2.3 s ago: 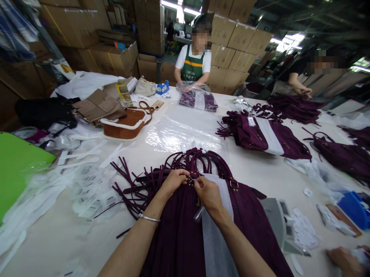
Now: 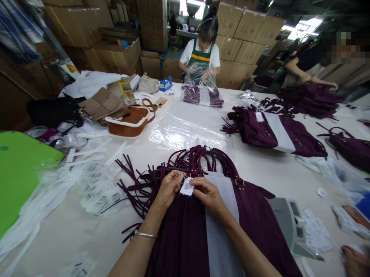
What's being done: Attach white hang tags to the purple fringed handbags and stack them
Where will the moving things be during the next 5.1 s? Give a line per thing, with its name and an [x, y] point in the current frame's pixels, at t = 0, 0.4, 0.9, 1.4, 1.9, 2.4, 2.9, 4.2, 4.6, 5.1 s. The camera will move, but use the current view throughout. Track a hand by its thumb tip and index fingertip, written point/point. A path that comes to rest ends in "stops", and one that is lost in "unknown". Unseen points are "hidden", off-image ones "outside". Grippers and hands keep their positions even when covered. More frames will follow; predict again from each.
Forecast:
white hang tag in clear sleeve with string: [187, 187] [185, 186] [187, 183] [189, 178] [181, 213] stops
white rectangular barcode tag: [84, 267] [84, 267] [84, 267] [84, 267] [84, 267] hidden hidden [197, 219] [198, 215] [199, 215]
left hand: [183, 176]/[182, 175] [185, 175]/[184, 175] [187, 180]/[179, 172] [183, 183]/[185, 182] [128, 252]/[128, 236] [88, 266]/[88, 269] [137, 269]/[138, 271] [187, 170]/[191, 172] [188, 172]/[194, 172] [190, 175]/[193, 176]
right hand: [193, 190]/[190, 186] [188, 184]/[191, 187] [192, 178]/[191, 180] [196, 184]/[196, 176] [194, 185]/[197, 174] [200, 199]/[204, 186] [136, 272]/[134, 262] [208, 181]/[206, 178] [203, 180]/[199, 173] [197, 178]/[196, 170]

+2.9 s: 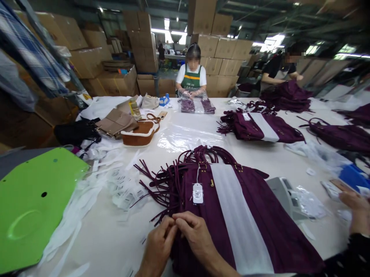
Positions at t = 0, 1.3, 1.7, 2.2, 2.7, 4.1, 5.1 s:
white rectangular barcode tag: hidden [210, 207] [210, 206] [211, 206] [228, 202] [202, 186] [205, 183]
left hand: [175, 224]/[175, 229] [196, 162]/[199, 164] [197, 163]/[201, 163] [199, 164]/[202, 165] [198, 161]/[197, 164] [201, 168]/[198, 172] [203, 171]/[205, 174]
right hand: [176, 220]/[173, 219] [214, 164]/[212, 163] [210, 167]/[205, 162] [204, 166]/[203, 161] [211, 176]/[210, 176] [205, 177]/[201, 176] [207, 171]/[207, 173]

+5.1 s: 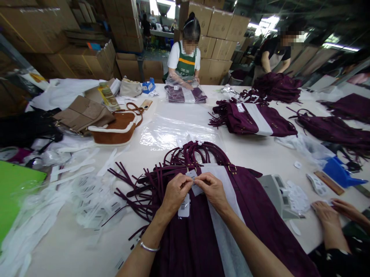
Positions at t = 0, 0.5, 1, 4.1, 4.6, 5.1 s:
purple fringed handbag with white paper band: [214, 219] [214, 219] [214, 219] hidden [270, 122] [270, 122]
right hand: [196, 180]/[196, 182] [194, 182]/[195, 184] [194, 184]/[194, 185] outside unknown

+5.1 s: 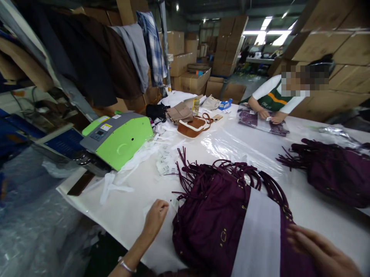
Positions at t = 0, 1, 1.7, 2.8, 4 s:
white rectangular barcode tag: [170, 206] [168, 204] [209, 243] [242, 199] [237, 194]
left hand: [167, 207]/[169, 208] [171, 204]/[169, 208] [197, 209]/[195, 211] [233, 179]/[239, 180] [240, 181]/[236, 182]
right hand: [298, 233]/[290, 230] [176, 217]/[181, 209] [221, 230]/[220, 234] [250, 187]/[247, 189] [242, 196]/[241, 190]

